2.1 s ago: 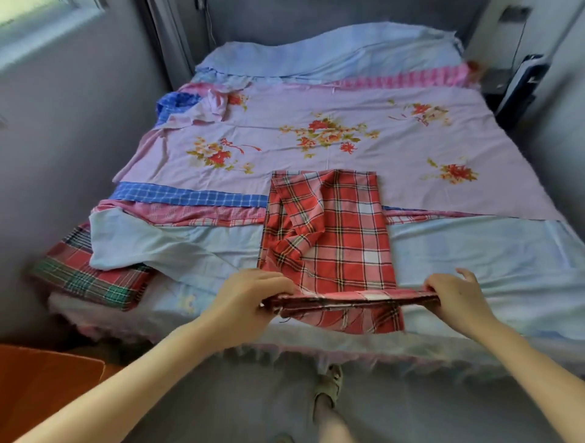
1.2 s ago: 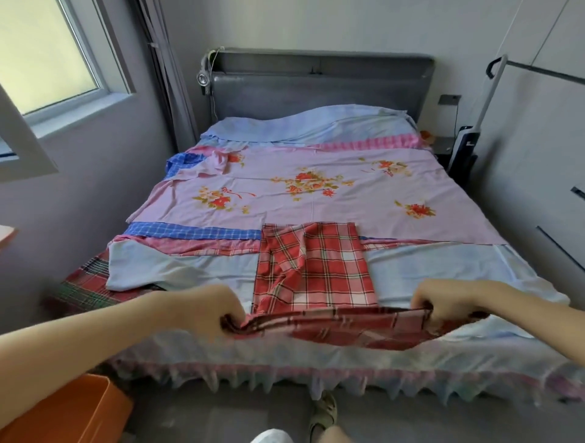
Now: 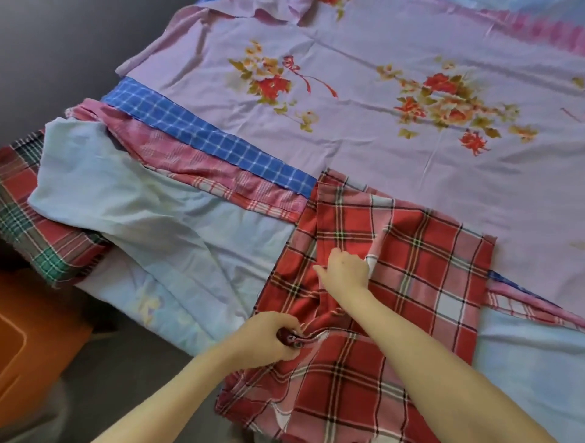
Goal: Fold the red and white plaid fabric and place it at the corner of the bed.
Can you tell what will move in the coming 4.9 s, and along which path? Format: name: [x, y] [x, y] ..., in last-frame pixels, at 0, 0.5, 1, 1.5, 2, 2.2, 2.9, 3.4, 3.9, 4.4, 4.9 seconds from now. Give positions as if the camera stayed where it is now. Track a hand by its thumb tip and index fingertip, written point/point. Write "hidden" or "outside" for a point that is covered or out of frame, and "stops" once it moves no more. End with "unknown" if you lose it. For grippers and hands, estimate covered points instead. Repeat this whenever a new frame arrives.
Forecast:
red and white plaid fabric: [366, 324] [353, 284] [357, 257] [361, 254] [360, 261] [364, 271] [369, 305] [369, 291] [370, 285] [375, 285] [378, 296]
left hand: [298, 348]/[300, 345] [273, 302]/[279, 294] [298, 226]/[299, 224] [306, 223]/[302, 228] [322, 178]/[311, 181] [317, 177]/[307, 174] [283, 314]/[278, 306] [344, 170]/[338, 163] [274, 297]/[260, 295] [326, 330]/[322, 308] [333, 362]/[331, 314]
right hand: [317, 260]/[336, 257] [325, 207]/[326, 213] [343, 176]/[322, 179] [339, 164]/[340, 161] [368, 166]/[369, 164] [409, 203]/[412, 193] [461, 413]/[459, 399] [496, 243]/[507, 239] [449, 410]/[452, 407] [449, 410]/[454, 420] outside/[467, 426]

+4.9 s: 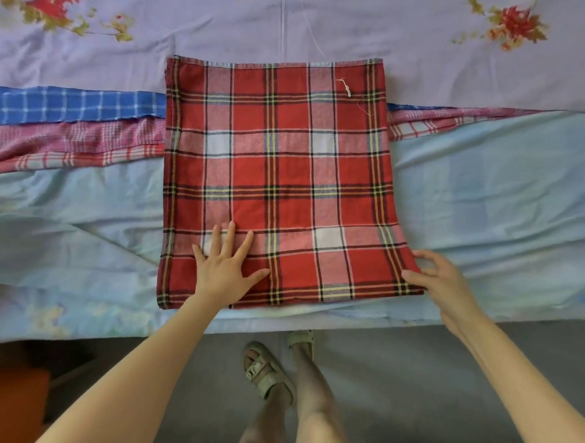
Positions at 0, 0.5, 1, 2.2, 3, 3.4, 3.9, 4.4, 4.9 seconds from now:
red and white plaid fabric: [282, 183] [283, 183] [284, 180] [278, 237] [238, 231] [239, 235] [209, 226] [176, 237] [184, 233]
left hand: [269, 267]/[250, 226] [188, 321]/[190, 273] [220, 308]/[217, 277] [162, 165]/[149, 164] [214, 214]/[221, 207] [242, 237]/[228, 217] [124, 259]/[154, 256] [91, 273]/[125, 287] [122, 285]/[160, 294]
right hand: [398, 272]/[406, 252] [390, 310]/[385, 273] [406, 268]/[393, 255] [389, 178]/[391, 187] [240, 255]/[248, 187] [299, 226]/[310, 208] [154, 220]/[189, 206] [152, 218]/[159, 183] [165, 186]/[193, 151]

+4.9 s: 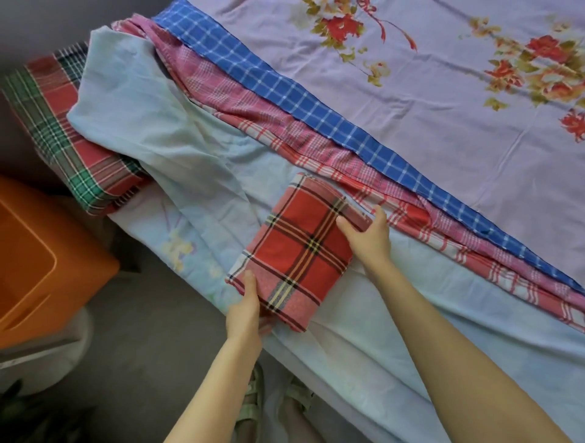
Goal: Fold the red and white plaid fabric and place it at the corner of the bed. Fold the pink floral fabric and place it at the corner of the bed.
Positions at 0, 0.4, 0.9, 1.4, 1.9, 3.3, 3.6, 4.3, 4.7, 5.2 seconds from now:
red and white plaid fabric: [300, 249] [286, 248] [127, 157] [105, 143] [142, 137] [139, 72] stops
pink floral fabric: [489, 100] [489, 100] [489, 100] [489, 100] [489, 100] [380, 7] outside outside hidden hidden
light blue checked sheet: [361, 324] [361, 324] [361, 324] [299, 223] [321, 215] [411, 325] stops
left hand: [252, 271]/[262, 293] [233, 248]/[234, 269] outside/[21, 156] outside/[27, 150] [42, 93]/[59, 132] outside outside outside outside unknown
right hand: [337, 218]/[373, 203] [332, 223]/[353, 205] [157, 125]/[170, 96] [155, 164]/[167, 133] [225, 130]/[221, 127] [293, 100]/[317, 70] outside/[313, 18] outside outside unknown

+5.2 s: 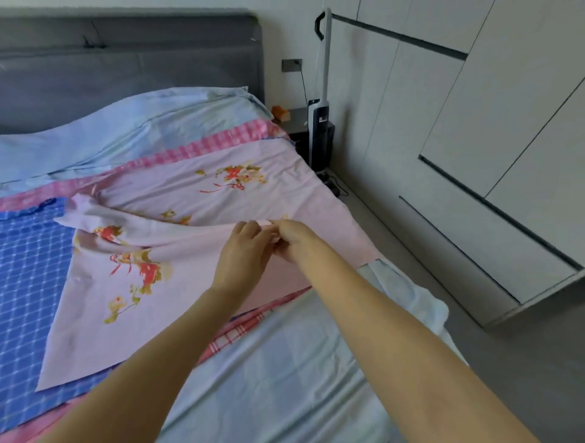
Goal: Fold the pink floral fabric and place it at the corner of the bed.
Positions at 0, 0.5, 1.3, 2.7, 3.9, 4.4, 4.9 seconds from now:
pink floral fabric: [197, 233] [247, 229] [318, 215] [293, 229] [343, 311] [353, 259] [369, 205]
left hand: [273, 238]/[273, 238] [330, 227]/[329, 235] [370, 226]/[369, 232] [393, 110]/[396, 123] [455, 256]/[440, 217] [362, 221]/[396, 234] [492, 74]/[450, 124]
right hand: [269, 230]/[257, 225] [377, 252]/[376, 251] [394, 256]/[393, 267] [420, 118]/[426, 109] [453, 266]/[426, 248] [526, 79]/[509, 116] unknown

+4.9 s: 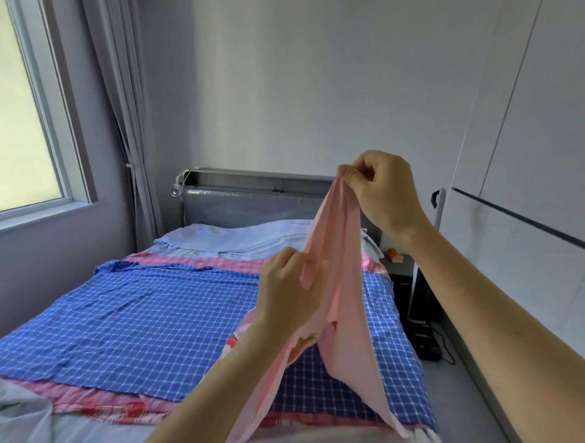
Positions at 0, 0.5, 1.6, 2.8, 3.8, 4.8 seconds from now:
pink floral fabric: [320, 315] [323, 328] [353, 351] [297, 437] [291, 441] [297, 377]
left hand: [313, 257]/[307, 272] [301, 288]/[302, 294] [286, 293]/[289, 299] [344, 340]/[331, 343] [298, 358]/[299, 363] [252, 435]/outside
right hand: [338, 163]/[347, 181] [366, 185]/[367, 199] [481, 268]/[489, 286] [351, 322]/[352, 336] [320, 314]/[328, 318] [343, 253]/[351, 260]

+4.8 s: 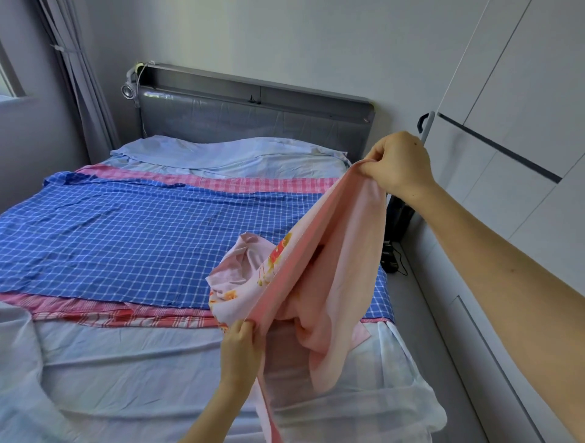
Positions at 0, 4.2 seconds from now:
pink floral fabric: [302, 283] [134, 324]
left hand: [253, 332]/[253, 341] [77, 364]/[90, 370]
right hand: [362, 161]/[368, 169] outside

